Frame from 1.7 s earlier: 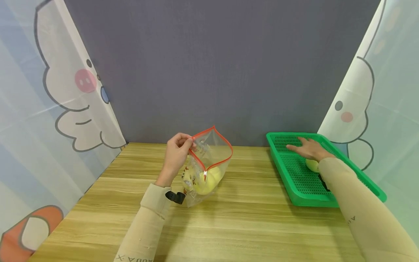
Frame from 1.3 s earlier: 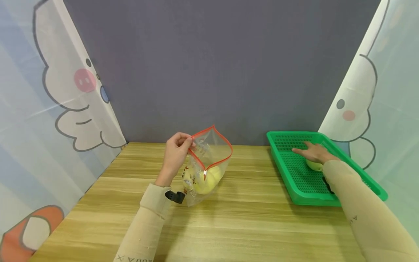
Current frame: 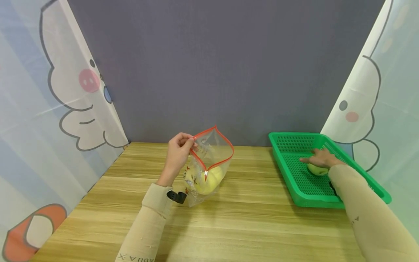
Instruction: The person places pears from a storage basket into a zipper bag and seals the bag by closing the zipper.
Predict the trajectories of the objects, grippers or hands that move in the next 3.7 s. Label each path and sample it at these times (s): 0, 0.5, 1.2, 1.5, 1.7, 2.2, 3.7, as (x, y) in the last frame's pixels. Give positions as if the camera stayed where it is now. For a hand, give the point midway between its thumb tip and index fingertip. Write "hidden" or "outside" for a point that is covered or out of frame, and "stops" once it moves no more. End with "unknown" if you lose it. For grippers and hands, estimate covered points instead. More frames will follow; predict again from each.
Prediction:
yellow pear: (318, 167) (315, 168) (312, 163) (311, 160) (310, 158) (304, 155) (282, 149)
right hand: (312, 157) (311, 166) (306, 160) (305, 157) (304, 155) (298, 152) (275, 145)

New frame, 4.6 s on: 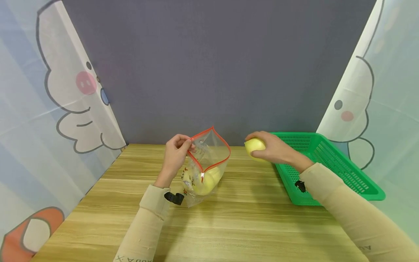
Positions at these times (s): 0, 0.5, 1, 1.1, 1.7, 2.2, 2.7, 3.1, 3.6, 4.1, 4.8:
yellow pear: (256, 148) (245, 144) (232, 137) (230, 136) (220, 139) (218, 143) (216, 166) stops
left hand: (190, 141) (190, 141) (190, 141) (190, 141) (190, 141) (190, 141) (190, 140) (190, 140) (190, 141) (192, 142) (199, 156)
right hand: (251, 148) (237, 142) (224, 132) (222, 132) (210, 136) (208, 141) (213, 138) (214, 134) stops

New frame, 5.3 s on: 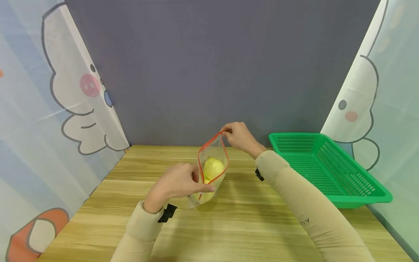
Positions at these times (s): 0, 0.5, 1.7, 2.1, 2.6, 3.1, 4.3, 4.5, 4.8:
clear zipper bag with red seal: (209, 171) (209, 169) (214, 165) (219, 164) (226, 166) stops
yellow pear: (206, 192) (202, 188) (200, 182) (200, 176) (205, 178) stops
yellow pear: (213, 170) (214, 170) (217, 169) (221, 173) (228, 176) (231, 182) stops
left hand: (202, 191) (190, 181) (182, 148) (185, 140) (191, 139) (189, 137) (186, 140) stops
right hand: (220, 134) (228, 133) (251, 136) (259, 134) (266, 135) (265, 135) (228, 128) (211, 130) (192, 135)

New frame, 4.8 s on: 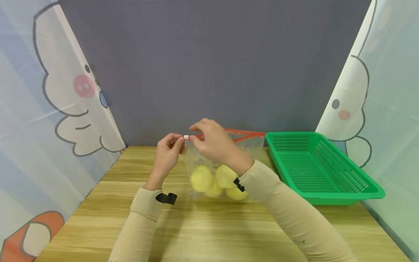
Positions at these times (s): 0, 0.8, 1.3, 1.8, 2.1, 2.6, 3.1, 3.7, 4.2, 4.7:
right hand: (188, 135) (183, 139) (184, 141) (190, 141) (189, 140) (187, 141) (193, 141) (195, 141) (201, 141) (205, 141)

